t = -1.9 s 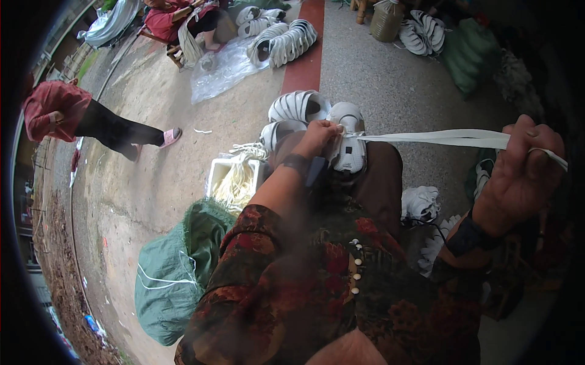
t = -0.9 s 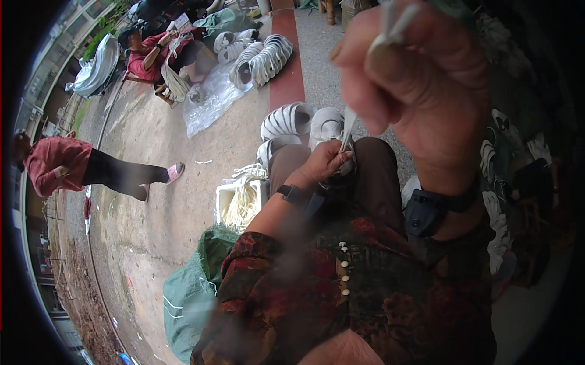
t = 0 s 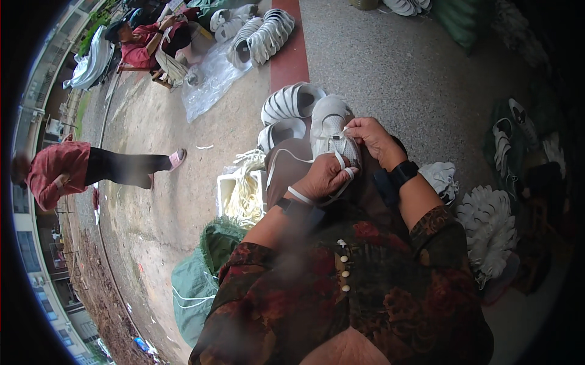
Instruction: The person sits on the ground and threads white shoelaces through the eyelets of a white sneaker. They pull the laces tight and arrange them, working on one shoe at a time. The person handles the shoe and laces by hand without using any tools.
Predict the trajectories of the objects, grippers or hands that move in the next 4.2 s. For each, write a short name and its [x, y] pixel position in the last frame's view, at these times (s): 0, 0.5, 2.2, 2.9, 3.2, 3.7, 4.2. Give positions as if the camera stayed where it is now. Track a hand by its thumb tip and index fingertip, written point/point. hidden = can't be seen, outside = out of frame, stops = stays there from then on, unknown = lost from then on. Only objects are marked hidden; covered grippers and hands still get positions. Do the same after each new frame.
white sneaker upper: [332, 132] [330, 134] [331, 146] [331, 146] [333, 142] stops
flat white shoelace: [336, 155] [329, 154] [373, 160] [337, 143] [337, 139] [340, 140] [333, 141]
left hand: [353, 170]/[347, 173] [359, 174]/[345, 179] [318, 217]/[317, 222] [287, 167]/[284, 163] [335, 156]/[327, 143] [331, 154]/[323, 148] [318, 155]/[319, 151]
right hand: [346, 129]/[347, 131] [332, 132]/[345, 132] [407, 114]/[403, 125] [373, 142]/[377, 137] [346, 132]/[348, 130] [361, 143]/[354, 140] [359, 147]/[343, 139]

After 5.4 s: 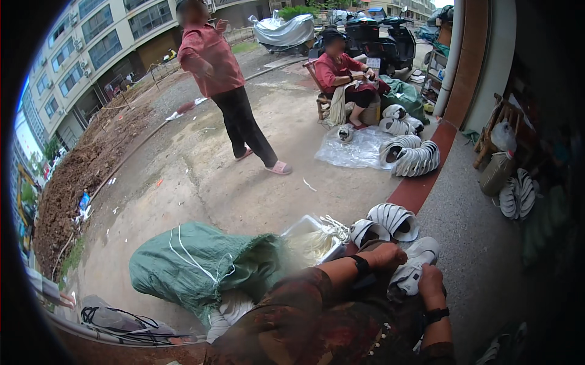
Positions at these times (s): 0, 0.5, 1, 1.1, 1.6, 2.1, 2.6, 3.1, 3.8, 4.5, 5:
left hand: [400, 263]/[401, 262] [397, 264]/[401, 261] [398, 262]/[400, 261] [397, 261]/[399, 259] [327, 220]/[327, 220] [277, 223]/[277, 222] [287, 237]/[282, 238] [397, 271]/[391, 271] [409, 268]/[405, 268] stops
right hand: [425, 270]/[424, 270] [423, 271]/[424, 271] [423, 276]/[422, 274] [424, 278]/[422, 275] [467, 316]/[468, 315] [486, 354]/[483, 357] [480, 354]/[479, 356] [429, 297]/[430, 299] [429, 273]/[428, 276] [426, 274]/[426, 278] [424, 272]/[426, 275]

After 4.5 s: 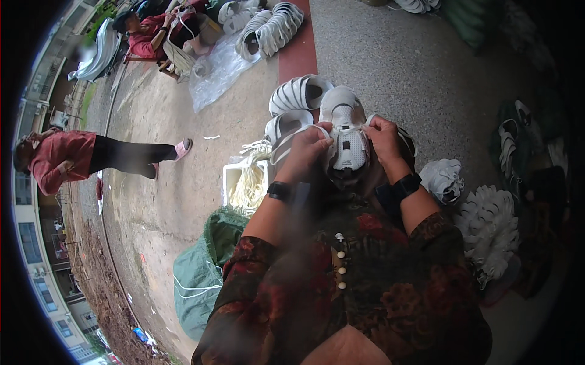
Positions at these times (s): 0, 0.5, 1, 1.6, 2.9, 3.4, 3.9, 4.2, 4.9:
white sneaker upper: [346, 133] [343, 129] [339, 117] [339, 118] [342, 123] [341, 115] [342, 118] [339, 124] [344, 135]
flat white shoelace: [346, 129] [344, 127] [339, 128] [340, 127] [338, 129] [333, 122] [336, 133] [335, 133] [345, 136]
left hand: [329, 141]/[326, 145] [332, 140]/[330, 144] [355, 141]/[350, 143] [355, 143]/[351, 142] [332, 132]/[330, 129] [340, 136]/[334, 135] [336, 137]/[335, 134] [332, 141]/[330, 138] [227, 165]/[227, 168]
right hand: [364, 127]/[367, 131] [359, 127]/[365, 129] [360, 141]/[360, 137] [362, 138]/[359, 137] [346, 143]/[342, 133] [348, 136]/[343, 131] [340, 137]/[342, 135] [348, 131]/[348, 132] [486, 135]/[486, 140]

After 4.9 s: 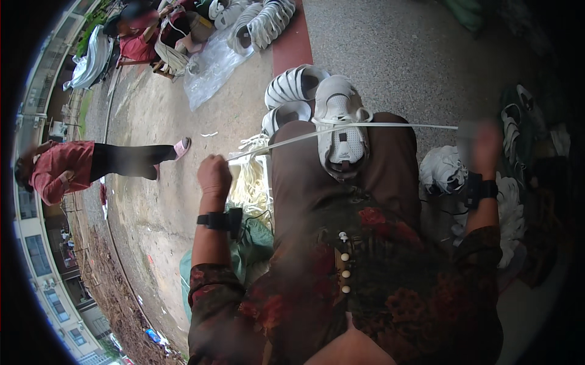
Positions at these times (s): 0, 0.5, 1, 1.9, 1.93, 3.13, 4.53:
left hand: [224, 163]/[224, 167] [299, 127]/[297, 123] [328, 119]/[328, 119] [335, 124]/[333, 121] [334, 125]/[332, 121] [326, 123]/[318, 123] [330, 136]/[327, 132]
right hand: [489, 122]/[490, 127] [368, 119]/[370, 123] [359, 116]/[357, 116] [351, 111]/[359, 119] [351, 111]/[359, 119] [363, 124]/[367, 127] [362, 121]/[361, 117]

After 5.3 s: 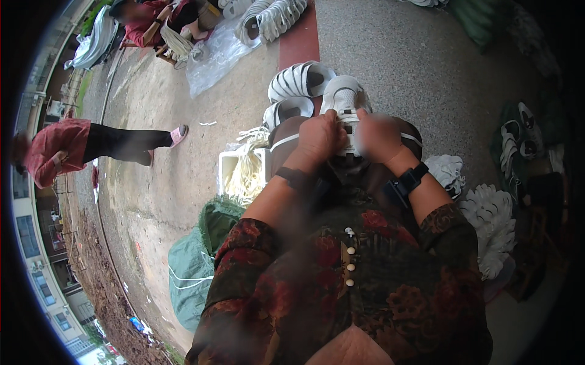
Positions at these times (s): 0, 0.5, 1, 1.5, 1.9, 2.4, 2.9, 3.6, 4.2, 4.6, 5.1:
white sneaker upper: [346, 121] [345, 120] [348, 121] [346, 123] [346, 123] [346, 123] [346, 122] [344, 110] stops
left hand: [339, 129]/[335, 119] [338, 126]/[332, 119] [335, 131]/[331, 127] [252, 150]/[252, 148] [204, 197]/[204, 198] [275, 165]/[273, 168] [327, 132]/[325, 135] [356, 134]/[353, 132] [355, 135]/[352, 134] [342, 144]/[339, 144] [325, 128]/[326, 132]
right hand: [358, 125]/[361, 118] [358, 120]/[361, 113] [368, 124]/[370, 121] [439, 133]/[440, 133] [505, 166]/[505, 168] [414, 147]/[417, 151] [367, 121]/[370, 124] [364, 131]/[368, 128] [365, 129]/[364, 127] [366, 132]/[368, 132] [346, 136]/[348, 132]

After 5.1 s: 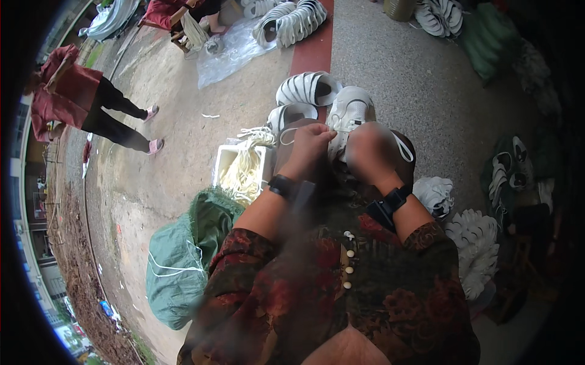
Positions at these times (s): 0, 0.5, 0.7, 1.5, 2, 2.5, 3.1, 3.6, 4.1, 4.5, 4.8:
flat white shoelace: [344, 126] [347, 131] [349, 130] [344, 127] [366, 134] [349, 130] [356, 127] stops
left hand: [332, 132]/[332, 136] [345, 131]/[340, 137] [344, 129]/[338, 133] [340, 138]/[336, 139] [362, 141]/[365, 132] [347, 148]/[343, 147] [343, 148]/[336, 148] [337, 147]/[332, 145] [340, 145]/[334, 147] [341, 145]/[340, 144] [347, 139]/[345, 138]
right hand: [351, 143]/[352, 139] [353, 145]/[351, 135] [355, 142]/[351, 133] [350, 136]/[351, 137] [377, 139]/[379, 140] [364, 143]/[361, 142] [368, 131]/[368, 136] [367, 131]/[364, 135] [366, 132]/[364, 134] [366, 133]/[365, 135] [363, 136]/[361, 140]

